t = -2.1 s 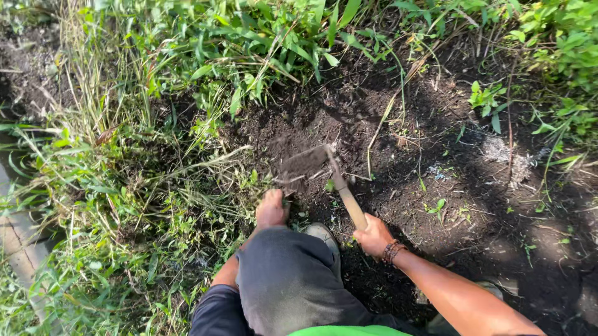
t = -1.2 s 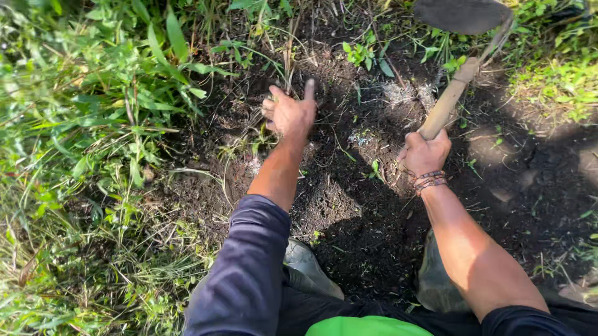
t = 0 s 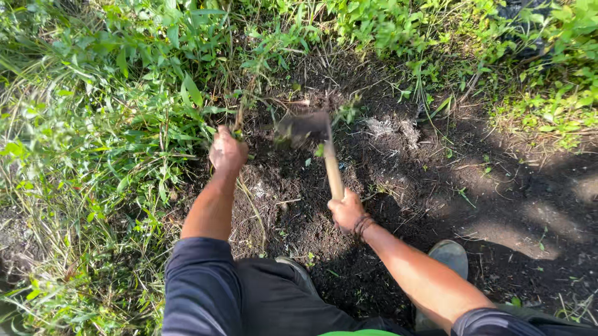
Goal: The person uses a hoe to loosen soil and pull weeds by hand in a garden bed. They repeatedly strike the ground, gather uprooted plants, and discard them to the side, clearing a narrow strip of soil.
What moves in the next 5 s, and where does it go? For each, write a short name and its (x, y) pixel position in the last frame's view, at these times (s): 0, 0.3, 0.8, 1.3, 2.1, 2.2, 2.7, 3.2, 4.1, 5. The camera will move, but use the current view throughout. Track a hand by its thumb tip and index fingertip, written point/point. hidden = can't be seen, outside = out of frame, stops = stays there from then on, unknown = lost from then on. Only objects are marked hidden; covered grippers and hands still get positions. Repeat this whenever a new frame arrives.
short wooden-handled hoe: (329, 151) (437, 88) (548, 101) (453, 102) (386, 129) (377, 135) (363, 146) (369, 143) (425, 137) (383, 111)
tuft of dry grass and weeds: (234, 123) (250, 122) (301, 108) (326, 109) (307, 104) (305, 102) (309, 108) (292, 101) (318, 112) hidden
left hand: (233, 143)/(226, 136) (256, 137)/(241, 129) (313, 135)/(297, 111) (331, 129)/(322, 119) (309, 119)/(304, 115) (313, 117)/(308, 121) (307, 126)/(306, 122) (296, 120)/(291, 111) (310, 127)/(307, 126) (284, 176)/(258, 142)
right hand: (333, 202)/(337, 197) (380, 136)/(387, 137) (459, 121)/(465, 120) (402, 150)/(405, 147) (357, 172)/(360, 168) (355, 185)/(360, 186) (344, 195)/(348, 192) (350, 192)/(354, 190) (386, 176)/(391, 178) (367, 148)/(372, 148)

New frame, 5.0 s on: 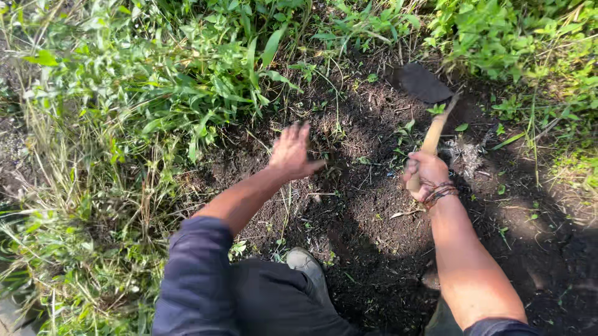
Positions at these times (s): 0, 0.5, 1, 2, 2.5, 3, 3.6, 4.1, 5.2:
short wooden-handled hoe: (438, 122) (437, 157) (558, 75) (395, 91) (380, 82) (354, 84) (348, 124) (398, 62) (488, 53)
left hand: (320, 163)/(299, 121) (363, 139)/(364, 136) (172, 161)/(152, 158) (285, 105)/(263, 88) (286, 99)/(263, 79) (285, 103)/(263, 82) (287, 102)/(263, 80) (278, 110)/(251, 86) (277, 110)/(250, 88)
right hand: (409, 155)/(414, 157) (399, 190)/(404, 192) (479, 92)/(474, 102) (358, 127)/(361, 127) (345, 118)/(346, 120) (333, 114)/(333, 116) (322, 150)/(322, 153) (345, 93)/(346, 96) (390, 65)/(393, 66)

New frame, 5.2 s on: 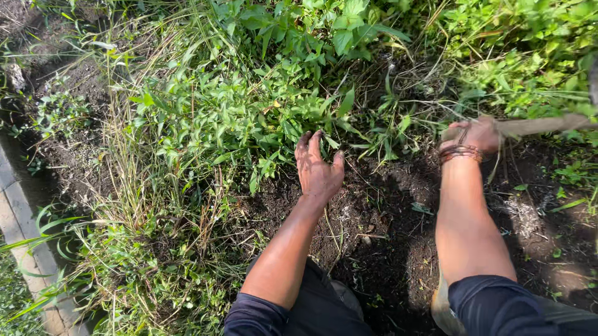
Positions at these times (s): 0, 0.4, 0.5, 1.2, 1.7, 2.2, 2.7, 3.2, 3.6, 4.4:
short wooden-handled hoe: (561, 123) (506, 140) (570, 136) (461, 135) (501, 51) (486, 75) (493, 78) (476, 81) (487, 85) (490, 85)
bunch of thin-stemmed weeds: (391, 126) (391, 126) (391, 126) (391, 126) (391, 126) (391, 126) (390, 134) (272, 157) hidden hidden
handful of leafy stalks: hidden hidden hidden hidden hidden hidden hidden hidden (391, 146) (368, 144)
left hand: (340, 154)/(316, 131) (357, 149)/(334, 125) (353, 152)/(331, 128) (348, 156)/(324, 131) (385, 180)/(361, 139) (378, 139)/(376, 93) (354, 139)/(350, 139) (251, 186)/(252, 167) (369, 143)/(377, 121) (347, 145)/(343, 145)
right hand: (453, 120)/(455, 120) (445, 164)/(443, 166) (467, 136)/(464, 138) (403, 165)/(404, 166) (527, 106)/(542, 98) (552, 97)/(557, 86) (548, 101)/(546, 91) (538, 105)/(539, 98) (546, 115)/(543, 104) (558, 114)/(556, 102)

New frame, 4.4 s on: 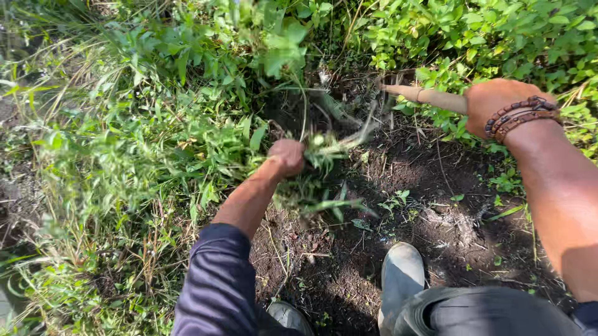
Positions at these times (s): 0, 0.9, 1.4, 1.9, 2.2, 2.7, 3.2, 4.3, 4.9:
short wooden-handled hoe: (418, 94) (341, 147) (361, 170) (380, 121) (282, 169) (273, 156) (268, 164) (319, 116) (326, 102)
handful of leafy stalks: (318, 154) (204, 179) hidden hidden hidden hidden hidden hidden hidden
left hand: (297, 156)/(294, 156) (200, 212)/(188, 194) (222, 213)/(206, 194) (190, 246)/(163, 222) (216, 246)/(189, 223) (216, 213)/(189, 198) (228, 202)/(205, 186) (221, 204)/(196, 188) (226, 202)/(203, 186)
right hand: (481, 124)/(481, 110) (331, 187)/(336, 186) (332, 206)/(330, 210) (313, 162)/(316, 164) (277, 203)/(279, 200) (264, 196)/(273, 186) (274, 188)/(272, 185) (267, 148)/(272, 149) (286, 137)/(279, 141)

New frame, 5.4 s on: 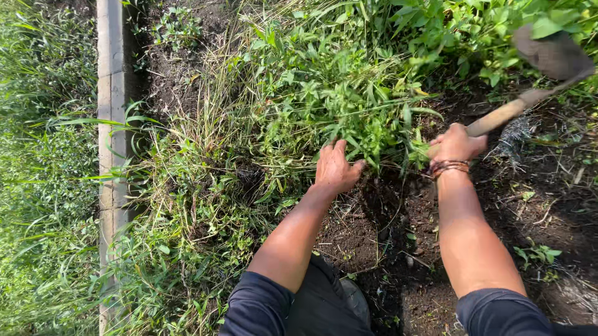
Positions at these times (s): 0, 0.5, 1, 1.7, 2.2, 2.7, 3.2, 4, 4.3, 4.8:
short wooden-handled hoe: (526, 100) (455, 144) (502, 143) outside (403, 171) (324, 208) (476, 109) (382, 149) (448, 160) (468, 169)
large clump of leafy weeds: (355, 117) (355, 117) (355, 117) (349, 135) (303, 156) (289, 150) (306, 149) (321, 118) (329, 118) (332, 181)
left hand: (362, 164)/(341, 141) (368, 158)/(346, 130) (390, 171)/(398, 130) (337, 146)/(338, 146) (300, 155)/(290, 153) (278, 153)/(268, 154) (289, 156)/(285, 156) (333, 142)/(351, 124) (336, 133)/(343, 119) (310, 184)/(308, 183)
right hand: (439, 130)/(443, 133) (412, 173)/(415, 176) (353, 190)/(353, 187) (472, 165)/(474, 168) (378, 220)/(383, 221) (332, 245)/(335, 238) (423, 155)/(431, 158) (363, 194)/(367, 194) (413, 202)/(419, 202) (428, 202)/(434, 205)

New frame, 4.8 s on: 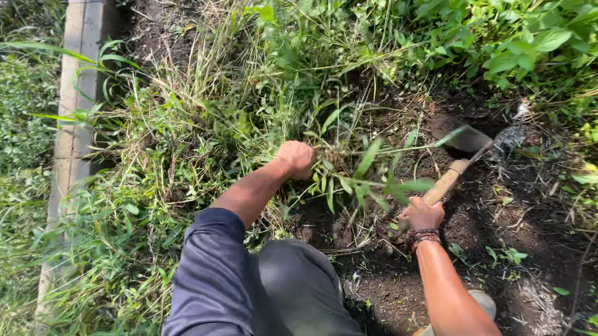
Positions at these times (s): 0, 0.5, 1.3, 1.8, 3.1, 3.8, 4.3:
short wooden-handled hoe: (457, 169) (453, 162) (467, 149) (527, 52) (365, 112) (516, 75) hidden
large clump of leafy weeds: (332, 159) (179, 122) (194, 145) (184, 122) stops
left hand: (302, 162)/(300, 161) (160, 116)/(146, 99) (240, 187)/(242, 178) (240, 194)/(238, 191) (244, 176)/(204, 156) (256, 199)/(237, 187) (280, 180)/(260, 156)
right hand: (413, 196)/(418, 200) (410, 189)/(417, 192) (432, 189)/(440, 189) (512, 156)/(533, 149) (389, 161)/(389, 149) (478, 80)/(477, 83) (474, 60)/(471, 69)

